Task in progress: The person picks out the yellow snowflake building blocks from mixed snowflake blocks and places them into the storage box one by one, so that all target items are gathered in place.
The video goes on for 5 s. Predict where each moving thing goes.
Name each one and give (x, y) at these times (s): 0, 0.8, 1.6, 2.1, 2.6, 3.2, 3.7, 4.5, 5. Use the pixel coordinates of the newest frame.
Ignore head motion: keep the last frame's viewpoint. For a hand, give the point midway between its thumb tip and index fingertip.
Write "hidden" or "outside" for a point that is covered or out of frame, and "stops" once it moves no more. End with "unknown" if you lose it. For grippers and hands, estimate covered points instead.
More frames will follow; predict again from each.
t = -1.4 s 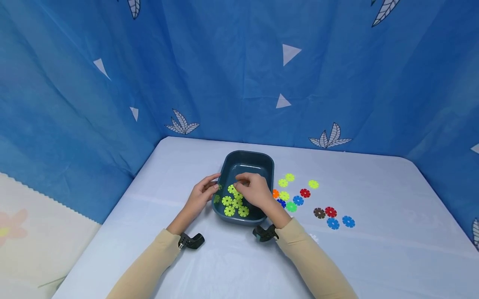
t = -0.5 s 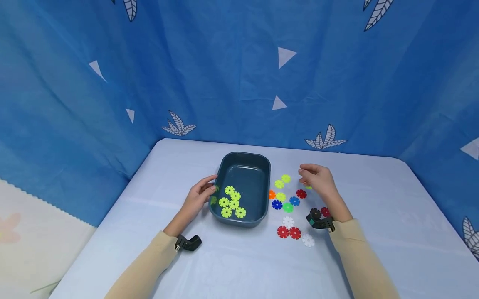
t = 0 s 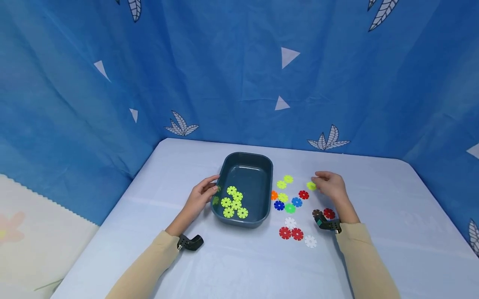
yellow snowflake block: (311, 185) (311, 184) (312, 185) (313, 186) (315, 183) (313, 181) (301, 180) (285, 176) (263, 174)
right hand: (316, 176) (314, 184) (313, 189) (311, 186) (312, 185) (312, 180) (299, 181) (283, 176) (262, 173)

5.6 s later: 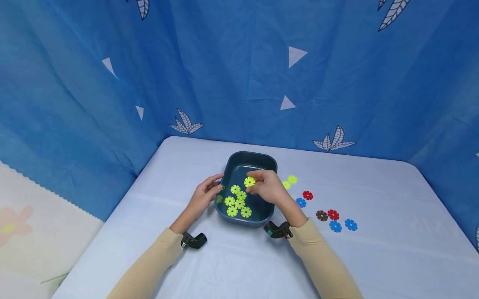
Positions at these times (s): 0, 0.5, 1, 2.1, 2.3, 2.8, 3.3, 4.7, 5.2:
yellow snowflake block: (249, 182) (247, 186) (248, 189) (244, 195) (244, 195) (243, 197) hidden (250, 200) (250, 200)
right hand: (247, 182) (245, 187) (249, 189) (245, 197) (244, 197) (243, 193) (244, 189) (299, 177) (296, 175)

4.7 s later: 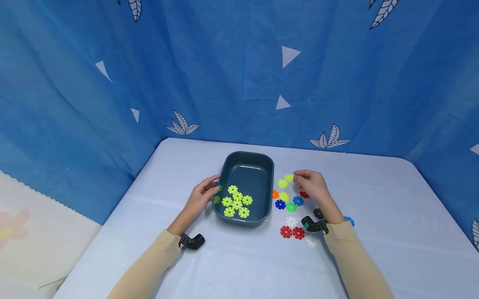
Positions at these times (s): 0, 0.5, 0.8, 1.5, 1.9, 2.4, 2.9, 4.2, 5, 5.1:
yellow snowflake block: (290, 178) (290, 178) (288, 177) (289, 177) (292, 177) (294, 177) (292, 176) (270, 171) (250, 178) (248, 179)
right hand: (296, 176) (293, 173) (289, 176) (291, 179) (293, 178) (295, 175) (293, 173) (271, 169) (251, 177) (248, 178)

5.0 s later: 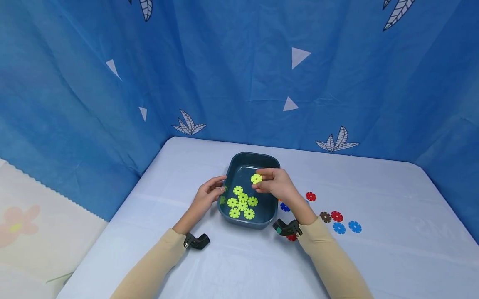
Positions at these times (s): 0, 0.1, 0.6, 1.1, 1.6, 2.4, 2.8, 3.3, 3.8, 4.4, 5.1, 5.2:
yellow snowflake block: (257, 179) (254, 180) (247, 184) (247, 187) stops
right hand: (257, 178) (254, 179) (245, 185) (244, 188) (252, 186) (250, 185) (246, 189) (247, 185) (269, 168) (292, 173) (289, 179) (288, 181)

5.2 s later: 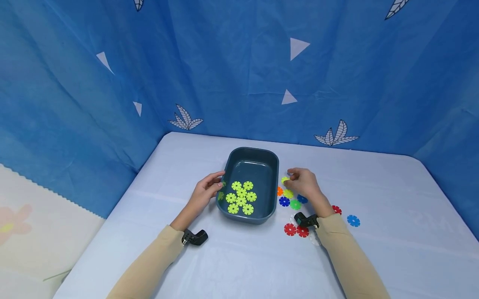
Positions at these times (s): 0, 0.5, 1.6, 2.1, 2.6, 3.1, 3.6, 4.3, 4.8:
yellow snowflake block: (285, 180) (286, 181) (286, 182) (288, 182) (292, 179) (296, 176) (295, 177) (293, 176) (289, 171)
right hand: (287, 177) (287, 182) (288, 185) (288, 183) (292, 179) (297, 175) (296, 175) (292, 176) (289, 171)

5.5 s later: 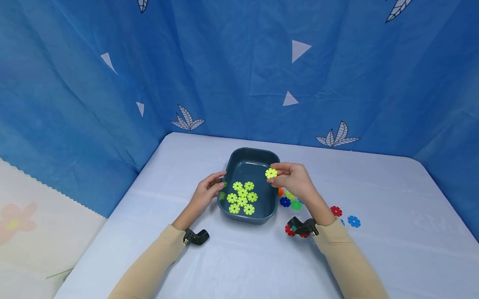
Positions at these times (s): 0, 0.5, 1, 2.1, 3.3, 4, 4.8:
yellow snowflake block: (271, 174) (250, 182) (252, 185) (251, 190) stops
right hand: (269, 174) (248, 183) (251, 186) (253, 191) (250, 190) (252, 185) (284, 169)

